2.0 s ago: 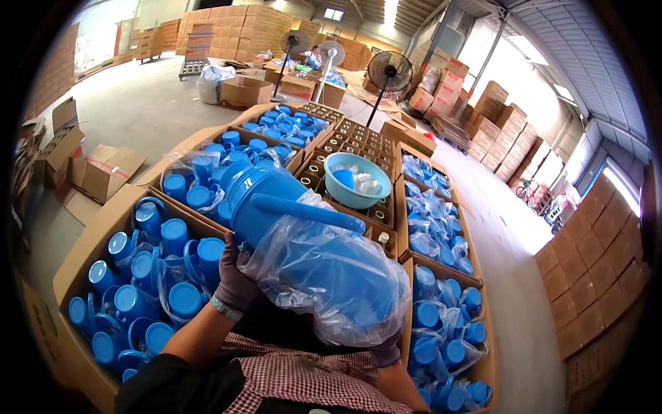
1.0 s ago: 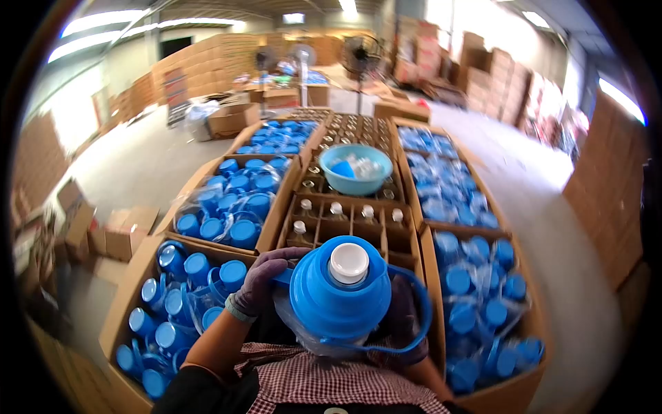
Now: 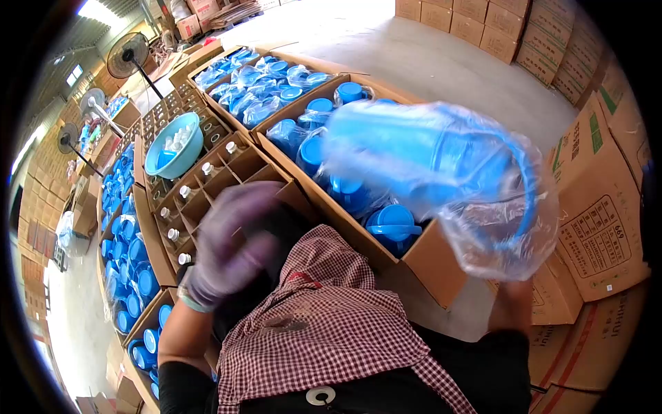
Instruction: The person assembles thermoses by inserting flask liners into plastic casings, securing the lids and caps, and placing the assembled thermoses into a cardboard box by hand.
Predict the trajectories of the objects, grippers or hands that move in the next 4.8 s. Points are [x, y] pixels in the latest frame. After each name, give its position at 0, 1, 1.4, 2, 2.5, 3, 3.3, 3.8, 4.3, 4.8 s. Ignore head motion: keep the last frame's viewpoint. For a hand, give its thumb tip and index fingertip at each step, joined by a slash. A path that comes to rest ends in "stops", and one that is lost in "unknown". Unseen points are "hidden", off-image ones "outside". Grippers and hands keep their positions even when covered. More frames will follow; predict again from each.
blue thermos in plastic bag: [424, 160] [417, 147] [412, 141] stops
blue thermos casing in plastic bag: [381, 124] [381, 124] [381, 124] [381, 124] [381, 124] [381, 124] [381, 124] [381, 124] [382, 122] [331, 61]
blue thermos shoulder lid: hidden hidden hidden hidden hidden hidden hidden [370, 106] [373, 107] [274, 14]
blue thermos cup cap: [380, 148] [380, 148] [374, 148] [406, 127] [400, 124] [390, 112] [379, 150] stops
blue thermos cup cap: [385, 111] [385, 111] [385, 111] [385, 111] [385, 111] [385, 111] [385, 111] [399, 88] [409, 127] [409, 127]
left hand: [271, 237]/[280, 195] [177, 261]/[179, 255] [176, 255]/[178, 250] [173, 257]/[175, 252] [168, 267]/[170, 260] [165, 270]/[167, 265] [173, 253]/[174, 248] [156, 267]/[156, 262] [173, 247]/[172, 243] [178, 245]/[174, 232]
right hand: [470, 191]/[482, 142] [418, 132]/[404, 124] [371, 158]/[371, 132] [402, 128]/[407, 117] [391, 121]/[398, 112] [385, 119]/[397, 95] [371, 138]/[378, 123] [386, 87]/[398, 76] [370, 125]/[371, 120] [294, 14]/[284, 9]

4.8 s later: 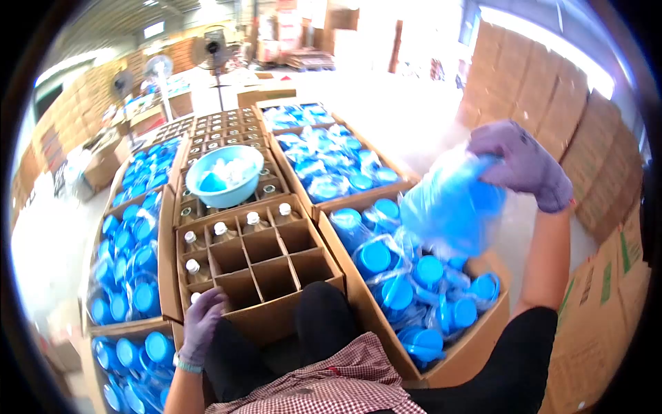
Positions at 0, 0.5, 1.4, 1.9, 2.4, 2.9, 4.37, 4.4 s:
blue thermos casing in plastic bag: [453, 205] [248, 351] [254, 345] [256, 332] [243, 313] [232, 309] [232, 327] [232, 324]
blue thermos shoulder lid: [478, 176] [236, 309] [238, 294] [246, 297] [232, 270] [223, 270] [213, 268] [212, 268]
left hand: [220, 307]/[218, 289] [236, 371]/[214, 285] [226, 364]/[208, 339] [215, 284]/[239, 279] [221, 268]/[238, 269] [205, 267]/[219, 265] [191, 278]/[216, 271] [189, 280]/[217, 272]
right hand: [484, 180]/[471, 159] [280, 266]/[269, 262] [250, 402]/[229, 386] [286, 397]/[282, 391] [231, 335]/[213, 309] [237, 319]/[227, 289] [239, 299]/[234, 264] [231, 305]/[224, 269]

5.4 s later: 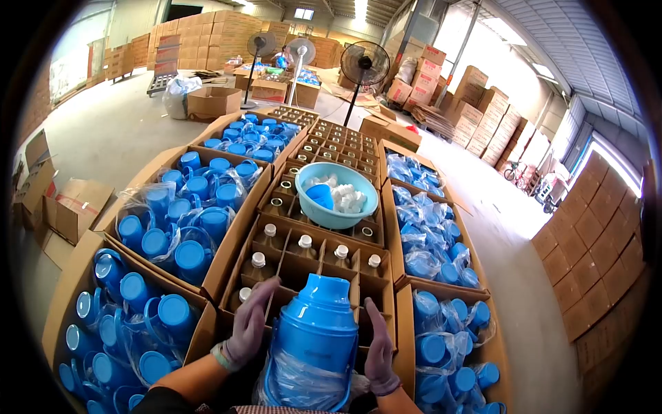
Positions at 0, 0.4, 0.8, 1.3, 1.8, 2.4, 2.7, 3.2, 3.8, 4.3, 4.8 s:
blue thermos casing in plastic bag: [310, 367] [315, 369] [317, 359] [322, 359] stops
blue thermos shoulder lid: [322, 304] [326, 303] [327, 302] [331, 304] [340, 277] [294, 258] [295, 262] [295, 264] [301, 267] stops
left hand: [272, 337]/[289, 305] [284, 361]/[311, 342] [277, 365]/[308, 339] [271, 314]/[283, 286] [331, 316]/[329, 249] [266, 247]/[291, 239] [256, 248]/[292, 239] [257, 250]/[294, 244] [259, 252]/[293, 247] [258, 253]/[293, 248] [260, 254]/[297, 252]
right hand: [367, 337]/[361, 312] [352, 326]/[345, 316] [353, 327]/[352, 312] [364, 337]/[368, 309] [367, 279]/[345, 269] [298, 306]/[324, 252] [295, 311]/[317, 253] unknown

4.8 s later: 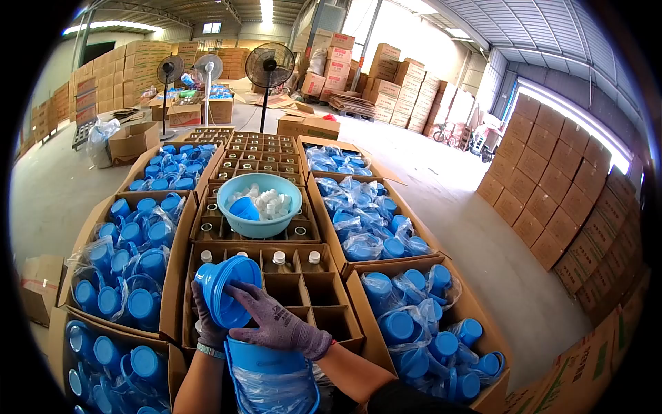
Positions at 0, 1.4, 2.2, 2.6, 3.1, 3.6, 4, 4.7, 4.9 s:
blue thermos shoulder lid: [230, 291] [232, 294] [230, 293] [231, 293] [233, 317] [232, 292] [232, 287] [196, 303] [186, 320]
silver flask liner with white stopper: [313, 263] [313, 263] [313, 263] [313, 263] [313, 263] [313, 263] [314, 260] [285, 241] [267, 267]
right hand: [232, 335]/[229, 283] [233, 336]/[229, 287] [233, 335]/[229, 289] [231, 336]/[227, 291] [222, 365]/[209, 321] [295, 259]/[292, 257] [307, 262]/[315, 248] [307, 136]/[301, 134] [271, 178]/[263, 164]

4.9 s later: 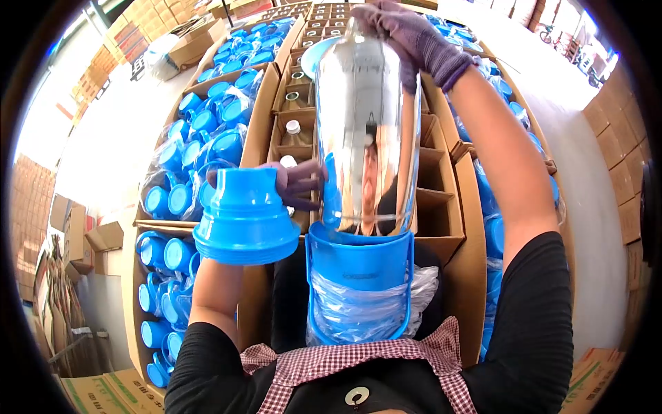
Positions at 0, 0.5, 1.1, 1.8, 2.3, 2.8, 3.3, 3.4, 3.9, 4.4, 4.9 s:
blue thermos casing in plastic bag: [359, 288] [359, 288] [359, 288] [357, 282] [345, 328] [327, 402] [338, 384] [366, 337] [373, 345] [362, 366] [349, 374]
blue thermos shoulder lid: [246, 217] [352, 157] [350, 198] [353, 208] outside outside outside [388, 313] [389, 333] outside outside
silver flask liner with white stopper: [368, 135] [352, 219] [353, 194] [354, 166] [300, 315] hidden hidden hidden hidden hidden outside
left hand: [212, 185]/[267, 158] [313, 123]/[353, 127] [325, 187]/[360, 166] [317, 212]/[343, 186] [278, 242]/[331, 197] outside/[295, 364] outside/[308, 330] [339, 403]/[322, 331] outside/[327, 340] outside/[304, 330] outside/[298, 318]
right hand: [370, 18]/[355, 5] [365, 195]/[362, 190] [349, 185]/[350, 148] [359, 205]/[378, 155] outside/[190, 386] outside outside [375, 295]/[379, 230] [374, 314]/[384, 268] [348, 413]/[339, 366] outside

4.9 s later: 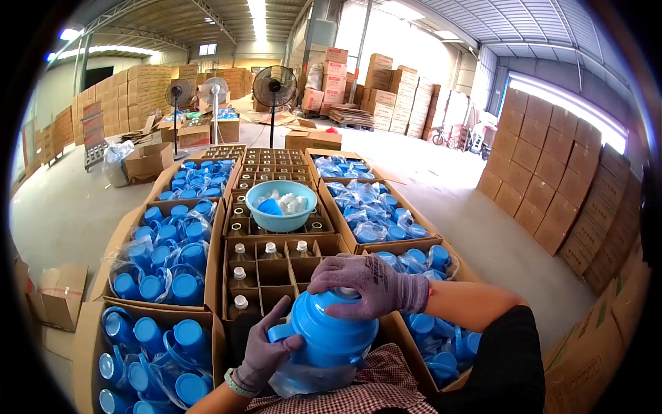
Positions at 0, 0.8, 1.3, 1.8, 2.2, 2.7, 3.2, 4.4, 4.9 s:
blue thermos casing in plastic bag: [321, 357] [296, 304] [322, 306] [332, 300] [290, 303] [327, 356] [376, 357] [464, 270] [454, 265]
blue thermos shoulder lid: [335, 319] [191, 273] [228, 263] [230, 269] [205, 270] [335, 341] [390, 365] [479, 257] [473, 255]
silver flask liner with white stopper: [346, 293] hidden hidden hidden hidden [344, 339] [408, 373] [489, 252] hidden
left hand: [302, 339]/[285, 298] [185, 320]/[202, 298] [219, 314]/[238, 297] [223, 321]/[245, 300] [209, 320]/[229, 295] [287, 356]/[288, 324] [336, 355]/[328, 339] [357, 296]/[362, 277] [347, 299]/[349, 282]
right hand: [331, 309]/[318, 292] [348, 329]/[353, 311] [391, 320]/[391, 314] [380, 301]/[378, 275] [334, 318]/[325, 301] [347, 337]/[335, 321] [420, 405]/[413, 328] [492, 262]/[480, 247] [479, 254]/[478, 241]

